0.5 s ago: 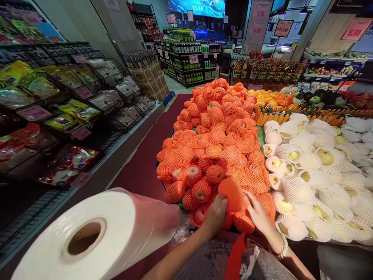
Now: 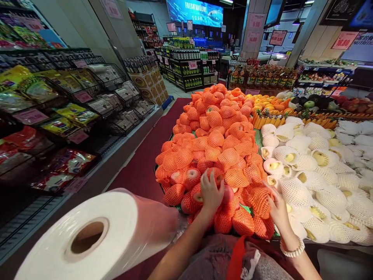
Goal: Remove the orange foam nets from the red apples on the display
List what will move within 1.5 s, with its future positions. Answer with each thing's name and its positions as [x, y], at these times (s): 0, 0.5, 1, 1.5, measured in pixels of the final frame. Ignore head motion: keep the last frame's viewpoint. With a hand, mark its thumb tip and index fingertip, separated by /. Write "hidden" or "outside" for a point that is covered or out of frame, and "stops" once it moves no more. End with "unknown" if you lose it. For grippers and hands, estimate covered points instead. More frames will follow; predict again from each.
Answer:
yellow-red apple: [214, 177] [219, 181] [230, 193] [231, 195]
orange foam net: [259, 201] [256, 213] [246, 216] [249, 222]
orange foam net: [214, 176] [219, 181] [238, 190] [246, 206]
left hand: [221, 182]/[215, 172] [224, 182]/[214, 173] [222, 198]/[228, 187] [238, 203]/[230, 184]
right hand: [263, 197]/[261, 191] [248, 202]/[249, 193] [238, 195]/[239, 182] [238, 201]/[236, 195]

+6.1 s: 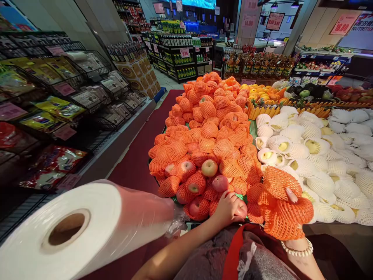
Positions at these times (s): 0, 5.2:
left hand: [246, 224]/[241, 206] [208, 245]/[199, 212]

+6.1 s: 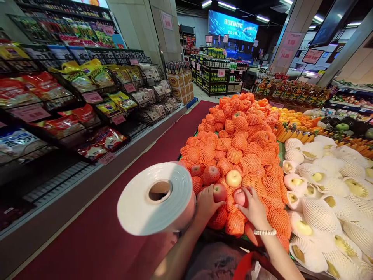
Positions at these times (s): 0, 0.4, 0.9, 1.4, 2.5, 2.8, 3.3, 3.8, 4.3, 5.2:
large red apple: [235, 222] [235, 222] [235, 222] [235, 222] [239, 218] [241, 211] [238, 215] [237, 215] [233, 212] [260, 196]
orange foam net: [252, 184] [252, 184] [252, 184] [260, 193] [291, 174] [284, 184] stops
orange foam net: [235, 222] [235, 222] [235, 222] [235, 222] [240, 219] [243, 215] [240, 217] [239, 216] stops
left hand: [223, 202]/[214, 186] [213, 201]/[218, 184] [218, 200]/[216, 183] [229, 205]/[235, 198] [235, 212]/[242, 207] [236, 215]/[240, 219] [235, 214]/[234, 218] [233, 214]/[232, 219] [230, 214]/[236, 207] [234, 215]/[234, 196]
right hand: [238, 201]/[242, 188] [238, 201]/[239, 188] [243, 200]/[239, 189] [263, 192]/[261, 187] [299, 175]/[306, 183] [247, 203]/[250, 199] [258, 192]/[263, 179] [260, 193]/[263, 182] [244, 163]/[252, 156] [240, 212]/[237, 210]

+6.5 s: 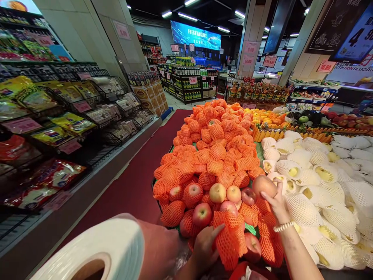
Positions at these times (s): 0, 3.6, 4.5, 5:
orange foam net: hidden [226, 248] [228, 246] [231, 242]
right hand: [257, 190]/[270, 179] [226, 259]/[222, 238] [229, 235]/[226, 237] [249, 237]/[252, 241]

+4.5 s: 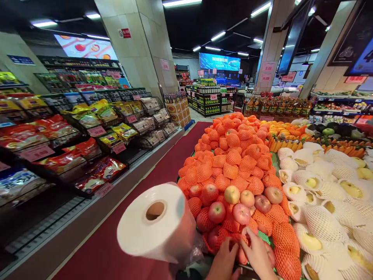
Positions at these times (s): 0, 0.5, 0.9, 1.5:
red apple: [240, 247] [240, 245] [238, 240] [241, 247]
orange foam net: [240, 246] [243, 244] [237, 227] outside
left hand: [236, 274]/[239, 243] [234, 259]/[236, 237] [242, 255]/[233, 228] [243, 260]/[236, 234]
right hand: [241, 235]/[238, 237] [262, 239]/[265, 246] [252, 231]/[245, 228] [287, 250]/[297, 266]

